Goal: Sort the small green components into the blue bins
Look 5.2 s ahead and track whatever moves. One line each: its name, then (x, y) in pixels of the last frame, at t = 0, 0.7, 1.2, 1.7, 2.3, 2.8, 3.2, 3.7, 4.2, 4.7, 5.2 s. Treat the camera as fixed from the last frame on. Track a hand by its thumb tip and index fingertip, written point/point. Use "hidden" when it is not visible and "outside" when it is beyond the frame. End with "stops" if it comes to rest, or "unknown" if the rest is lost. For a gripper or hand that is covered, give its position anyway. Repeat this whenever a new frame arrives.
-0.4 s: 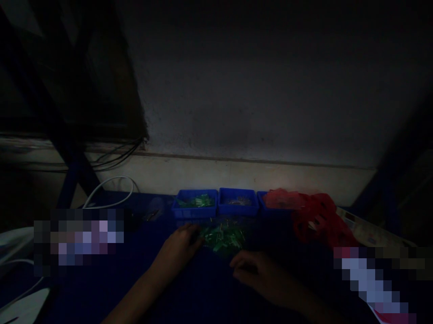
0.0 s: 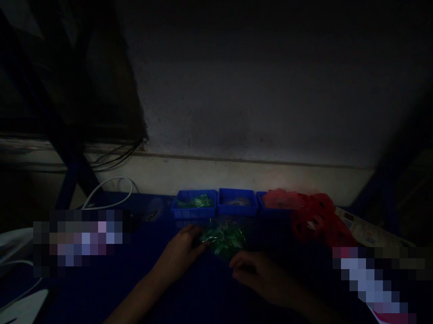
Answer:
small clear bag of green components: (215, 237) (218, 238) (224, 241) (231, 248) (233, 246) (231, 248) (231, 248) (232, 248) stops
left hand: (207, 240)/(208, 235) (205, 229)/(207, 238) (216, 235)/(217, 239) (229, 255)/(226, 235) (225, 255)/(228, 232) (224, 251)/(223, 226) (223, 248)/(226, 229) (227, 248)/(233, 246) (229, 253)/(237, 256) (232, 257)/(241, 258) (232, 256)/(240, 256)
right hand: (234, 273)/(226, 270) (234, 275)/(228, 272) (232, 266)/(227, 256) (234, 254)/(231, 259) (236, 251)/(234, 248) (235, 252)/(235, 255) (235, 253)/(235, 258) (235, 251)/(237, 256) (235, 254)/(234, 258) (235, 255)/(235, 260) (235, 256)/(233, 255)

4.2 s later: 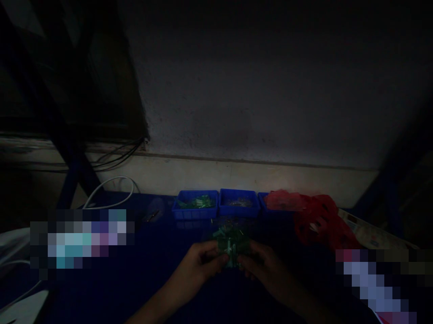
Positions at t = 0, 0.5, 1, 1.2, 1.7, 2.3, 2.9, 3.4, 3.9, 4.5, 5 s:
left hand: (231, 255)/(239, 258) (234, 260)/(243, 261) (234, 259)/(242, 259) (234, 259)/(242, 254) (234, 259)/(244, 257) (234, 260)/(243, 258) (234, 259)/(243, 258) (232, 259)/(242, 259) (233, 258)/(242, 261) (223, 261)/(239, 262) (226, 256)/(233, 262)

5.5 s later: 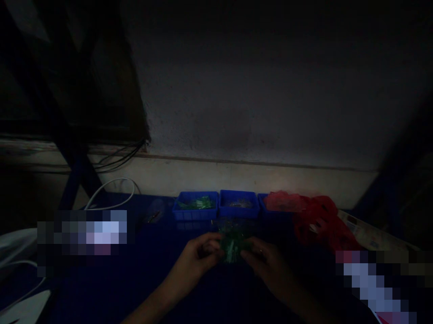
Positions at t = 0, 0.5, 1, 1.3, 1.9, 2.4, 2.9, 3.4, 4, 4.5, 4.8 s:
small clear bag of green components: (232, 248) (231, 246) (230, 247) (230, 246) (230, 246) (230, 245) (230, 246) (228, 242) (204, 201) (200, 203) (200, 203)
left hand: (225, 252)/(227, 243) (224, 246)/(226, 248) (221, 251)/(224, 250) (219, 248)/(221, 247) (220, 248)/(222, 249) (220, 247)/(223, 249) (219, 251)/(225, 252) (218, 245)/(222, 244) (200, 217)/(201, 207) (210, 256)/(216, 250) (207, 249)/(218, 247)
right hand: (240, 251)/(238, 252) (244, 247)/(237, 245) (249, 252)/(237, 253) (248, 249)/(237, 253) (249, 248)/(237, 252) (248, 248)/(238, 251) (249, 249)/(238, 250) (248, 249)/(237, 248) (242, 258)/(233, 259) (241, 267)/(230, 269) (241, 268)/(229, 272)

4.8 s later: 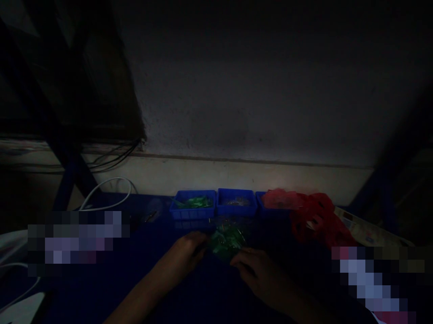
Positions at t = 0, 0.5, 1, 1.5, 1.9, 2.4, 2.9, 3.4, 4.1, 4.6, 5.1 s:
small clear plastic bag: hidden hidden (227, 257) (231, 260) (231, 267) (229, 273) (229, 260) (231, 256) (231, 256) (231, 263) (231, 259)
left hand: (204, 248)/(216, 245) (204, 245)/(213, 234) (225, 259)/(225, 260) (230, 262)/(229, 272) (225, 274)/(225, 280) (219, 298)/(224, 295) (228, 273)/(232, 274) (230, 263)/(231, 272) (227, 262)/(222, 273) (225, 266)/(228, 273) (225, 262)/(228, 266)
right hand: (239, 266)/(227, 270) (239, 266)/(228, 271) (231, 266)/(227, 258) (234, 256)/(238, 267) (234, 267)/(236, 272) (237, 282)/(238, 287) (234, 271)/(241, 282) (236, 256)/(238, 272) (234, 260)/(237, 269) (235, 267)/(244, 276) (238, 253)/(238, 258)

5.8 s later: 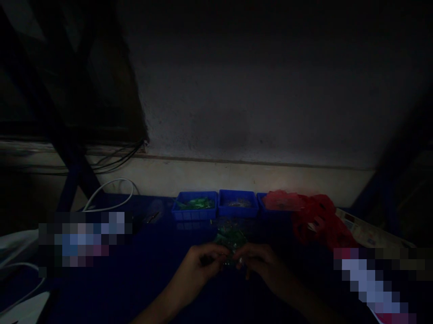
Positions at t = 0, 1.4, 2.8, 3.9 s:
small clear plastic bag: (231, 259) (248, 246) hidden hidden
left hand: (226, 258)/(232, 258) (225, 258)/(232, 259) (218, 260)/(227, 266) (222, 244)/(219, 250)
right hand: (243, 259)/(232, 261) (258, 246)/(249, 249) (244, 261)/(232, 259) (238, 258)/(234, 249)

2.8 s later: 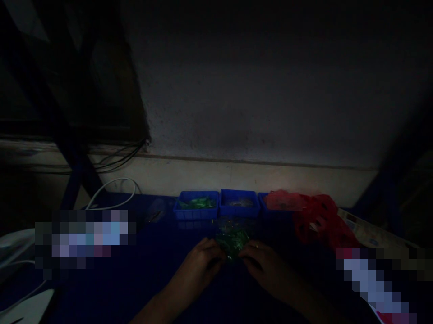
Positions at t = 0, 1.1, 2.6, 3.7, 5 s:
small clear bag of green components: (232, 248) (230, 248) (233, 257) stops
left hand: (220, 260)/(229, 266) (224, 244)/(221, 249) (229, 260)/(231, 235) (227, 256)/(226, 260) (229, 259)/(231, 265)
right hand: (246, 261)/(233, 258) (240, 258)/(236, 249) (240, 254)/(237, 238) (241, 258)/(240, 260) (241, 263)/(245, 267)

